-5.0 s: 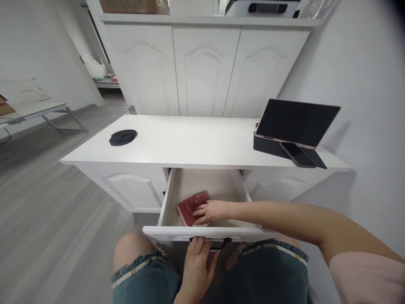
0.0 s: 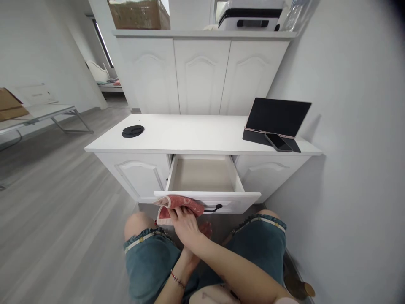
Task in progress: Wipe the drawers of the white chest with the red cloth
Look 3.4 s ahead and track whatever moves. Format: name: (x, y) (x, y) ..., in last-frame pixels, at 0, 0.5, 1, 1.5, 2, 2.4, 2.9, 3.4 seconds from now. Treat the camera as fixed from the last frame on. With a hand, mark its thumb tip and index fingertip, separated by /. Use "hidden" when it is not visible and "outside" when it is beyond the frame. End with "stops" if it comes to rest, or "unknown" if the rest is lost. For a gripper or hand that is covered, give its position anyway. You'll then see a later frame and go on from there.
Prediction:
red patterned cloth: (178, 208) (180, 214) (228, 215) (239, 207) (244, 204) (231, 209) (211, 223) (212, 228)
white drawer with black handle: (206, 191) (206, 191) (206, 192) (205, 192) (205, 188) (204, 182) (203, 172) (201, 166)
right hand: (178, 222)/(170, 211) (181, 223)/(176, 215) (228, 222)/(222, 218) (241, 217)/(233, 203) (237, 212)/(238, 199) (229, 215)/(230, 205) (215, 230)/(211, 220) (218, 236)/(211, 224)

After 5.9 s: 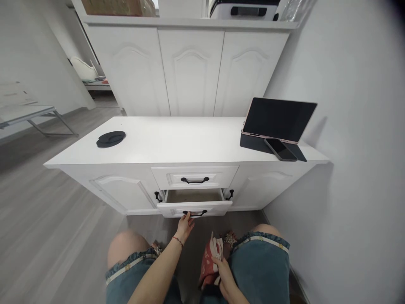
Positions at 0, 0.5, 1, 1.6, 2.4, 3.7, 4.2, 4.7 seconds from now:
red patterned cloth: (211, 260) (213, 249) (223, 209) (205, 206) hidden (177, 200) (188, 197) (205, 197)
white drawer with black handle: (194, 207) (193, 212) (191, 221) (190, 229) (190, 231) (183, 219) (186, 222) (189, 224)
left hand: (190, 211)/(189, 215) (190, 219)/(190, 224) (191, 230)/(189, 235) (190, 242)/(189, 245) (190, 243)/(192, 243) (192, 245)/(192, 242) unknown
right hand: (212, 257)/(213, 249) (216, 245)/(215, 243) (221, 211)/(220, 202) (209, 211)/(203, 210) unknown

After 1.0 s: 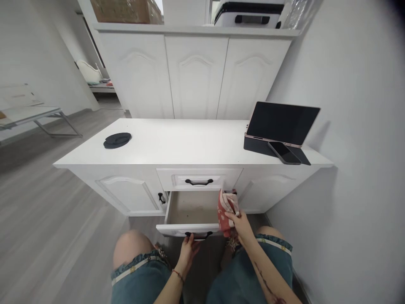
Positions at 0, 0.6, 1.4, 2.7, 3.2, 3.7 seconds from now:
red patterned cloth: (227, 211) (208, 208) hidden (180, 202) (191, 199) (208, 199)
white drawer with black handle: (197, 222) (196, 230) (195, 232) (189, 219) (192, 223) (194, 225)
left hand: (194, 232)/(193, 236) (194, 244)/(192, 247) (193, 244)/(195, 244) (196, 246)/(195, 244) unknown
right hand: (225, 213)/(224, 204) (212, 213)/(207, 212) unknown

